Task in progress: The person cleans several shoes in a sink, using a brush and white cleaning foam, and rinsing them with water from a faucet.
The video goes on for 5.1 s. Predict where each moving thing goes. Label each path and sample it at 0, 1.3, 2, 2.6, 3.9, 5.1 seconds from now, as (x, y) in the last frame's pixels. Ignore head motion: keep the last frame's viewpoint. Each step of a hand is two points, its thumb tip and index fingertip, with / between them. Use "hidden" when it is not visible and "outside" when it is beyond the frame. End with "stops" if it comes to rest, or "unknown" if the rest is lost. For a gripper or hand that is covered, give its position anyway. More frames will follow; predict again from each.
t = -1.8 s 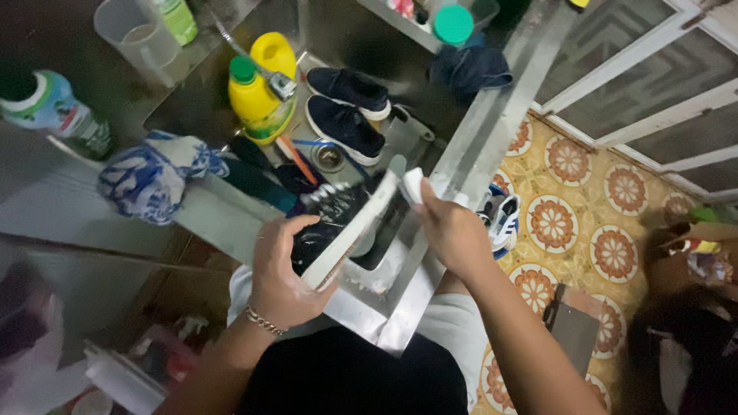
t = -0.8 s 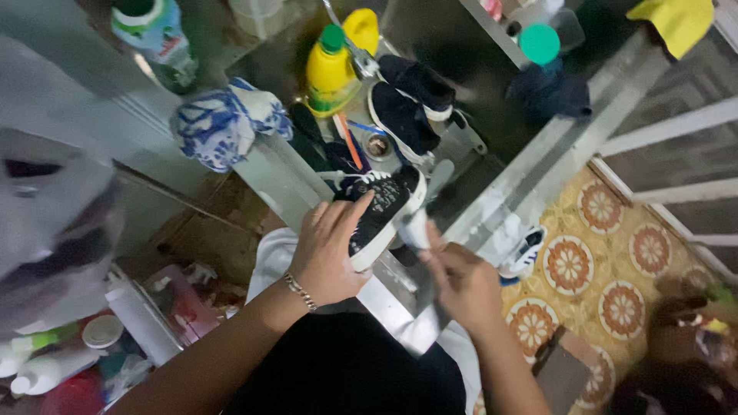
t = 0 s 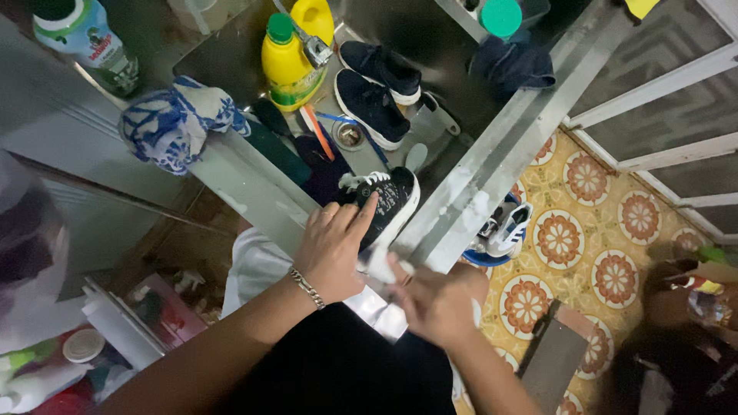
black sneaker with white laces: (383, 210) (357, 251) (368, 269) (332, 242) (335, 231) (384, 232)
small white scrub brush: (384, 267) (441, 225) (436, 248) (427, 260) (435, 260) (472, 266)
left hand: (361, 265)/(374, 192) (303, 297)/(338, 252) (320, 291)/(361, 245) (400, 273)/(408, 234) (394, 277)/(405, 243) (392, 288)/(417, 254)
right hand: (393, 286)/(393, 258) (440, 249)/(439, 227) (435, 269)/(445, 243) (428, 283)/(433, 260) (432, 277)/(436, 255) (467, 285)/(471, 265)

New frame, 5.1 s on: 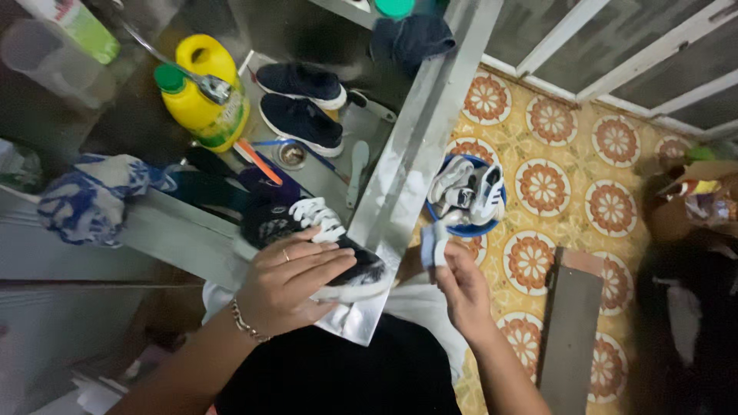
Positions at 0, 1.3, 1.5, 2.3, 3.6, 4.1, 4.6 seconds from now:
black sneaker with white laces: (314, 248) (247, 277) (234, 295) (250, 314) (247, 304) (228, 273) (228, 271)
small white scrub brush: (435, 246) (297, 273) (276, 298) (306, 232) (306, 206) (203, 194) (203, 194)
left hand: (341, 297)/(349, 259) (248, 362)/(233, 326) (236, 394)/(228, 360) outside/(235, 385) (180, 411)/(180, 379) (166, 291)/(160, 248) (233, 342)/(229, 329)
right hand: (436, 266)/(434, 245) (316, 294)/(309, 263) (310, 303)/(296, 272) (327, 247)/(323, 223) (323, 227)/(321, 197) (276, 269)/(264, 248) (244, 354)/(250, 332)

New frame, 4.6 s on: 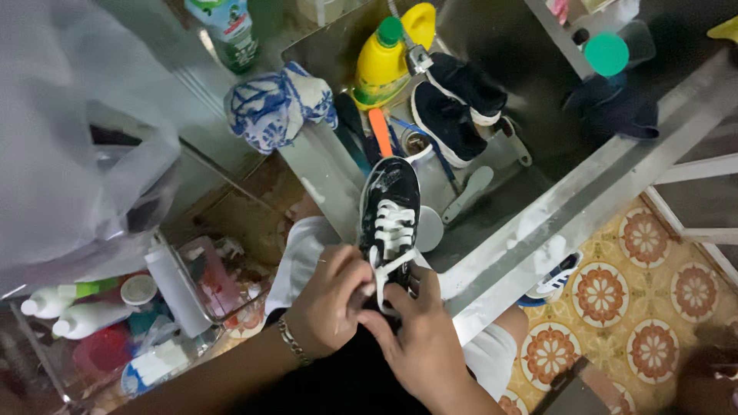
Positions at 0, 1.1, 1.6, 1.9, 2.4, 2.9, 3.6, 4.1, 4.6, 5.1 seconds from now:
black sneaker with white laces: (390, 231) (372, 253) (368, 253) (369, 250) (371, 252) (370, 250) (384, 244) (360, 215) (346, 209) (359, 218)
pale blue round-headed brush: (470, 191) (470, 191) (470, 191) (470, 191) (470, 191) (470, 191) (470, 191) (446, 172) (463, 143) hidden
left hand: (362, 290)/(367, 279) (367, 256)/(377, 249) (372, 273)/(374, 247) (373, 282)/(370, 273) (374, 275)/(362, 267) (365, 256)/(342, 255) (338, 278)/(344, 228) (305, 238)/(311, 230) (312, 222)/(306, 225) (316, 240)/(312, 225)
right hand: (371, 307)/(382, 291) (419, 272)/(412, 252) (389, 281)/(402, 244) (395, 271)/(394, 257) (379, 293)/(384, 281) (393, 271)/(397, 267) (449, 176)/(456, 177) (436, 173)/(445, 169) (442, 164)/(455, 150) (391, 207)/(390, 207)

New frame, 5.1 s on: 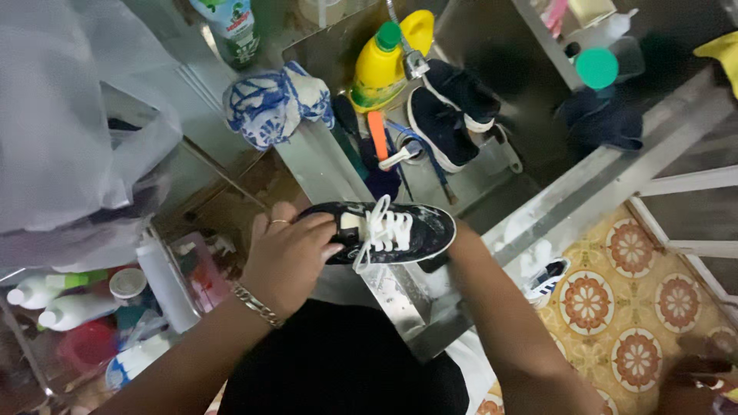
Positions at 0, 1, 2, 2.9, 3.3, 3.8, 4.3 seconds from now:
black sneaker with white laces: (378, 233) (399, 246) (381, 239) (455, 250) (447, 259) (460, 254) (459, 251)
pale blue round-headed brush: hidden hidden hidden (440, 273) (481, 256) (462, 278) (451, 280)
left hand: (335, 253)/(332, 238) (383, 237)/(392, 241) (359, 223)/(372, 223) (374, 207)/(453, 242) (376, 213)/(460, 242) stops
right hand: (400, 221)/(397, 220) (456, 215)/(445, 204) (420, 236)/(423, 231) (451, 292)/(443, 280) (464, 276)/(463, 253) (453, 292)/(456, 255) (445, 303)/(447, 262)

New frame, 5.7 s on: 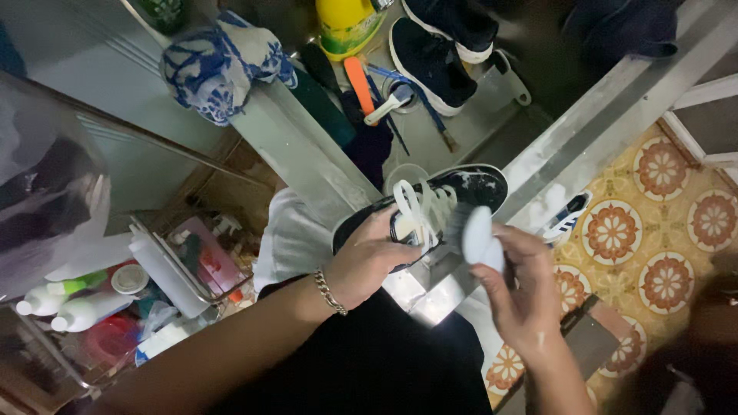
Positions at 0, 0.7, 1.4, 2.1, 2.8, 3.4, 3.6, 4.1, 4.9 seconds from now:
black sneaker with white laces: (421, 214) (420, 209) (401, 218) (398, 232) (399, 228) (415, 229) (417, 218) stops
pale blue round-headed brush: (483, 244) (415, 245) (454, 223) (470, 219) (464, 217) (467, 229) (418, 260) (460, 228) (436, 240)
left hand: (418, 248)/(431, 227) (408, 261)/(421, 200) (402, 216)/(412, 222) (393, 186)/(415, 214) (426, 212)/(399, 246) (421, 201)/(431, 222) (404, 187)/(424, 211) (405, 193)/(426, 209) (395, 201)/(421, 209)
right hand: (474, 265)/(491, 229) (433, 262)/(442, 232) (451, 241)/(467, 217) (460, 231)/(483, 215) (459, 231)/(481, 214) (462, 242)/(477, 222) (427, 277)/(442, 251) (449, 253)/(465, 228) (446, 254)/(460, 228)

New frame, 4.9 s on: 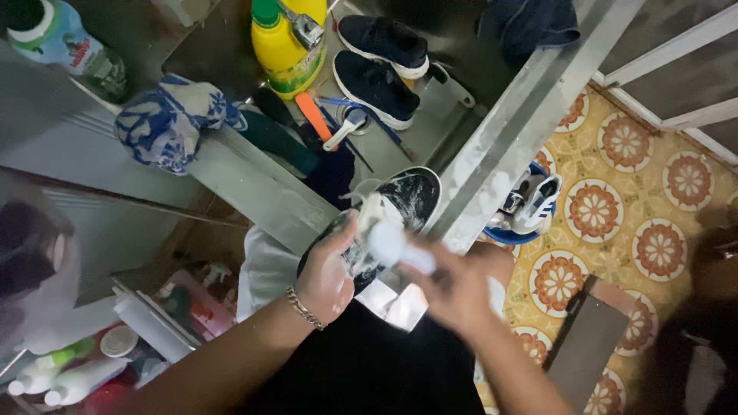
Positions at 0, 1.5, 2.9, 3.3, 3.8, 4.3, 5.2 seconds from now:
black sneaker with white laces: (375, 228) (325, 207) (366, 228) (370, 235) (370, 231) (376, 233) (354, 242)
pale blue round-headed brush: (395, 247) hidden (383, 237) (429, 201) (404, 228) (419, 224) (421, 225)
left hand: (350, 216)/(378, 220) (256, 204)/(313, 200) (313, 212)/(357, 205) (315, 215)/(364, 209) (320, 212)/(363, 206) (323, 217)/(364, 211) (401, 304)/(401, 262)
right hand: (407, 259)/(417, 231) (400, 206)/(404, 195) (397, 255)/(403, 224) (422, 231)/(433, 202) (419, 245)/(429, 216) (423, 246)/(434, 219) (421, 246)/(436, 221)

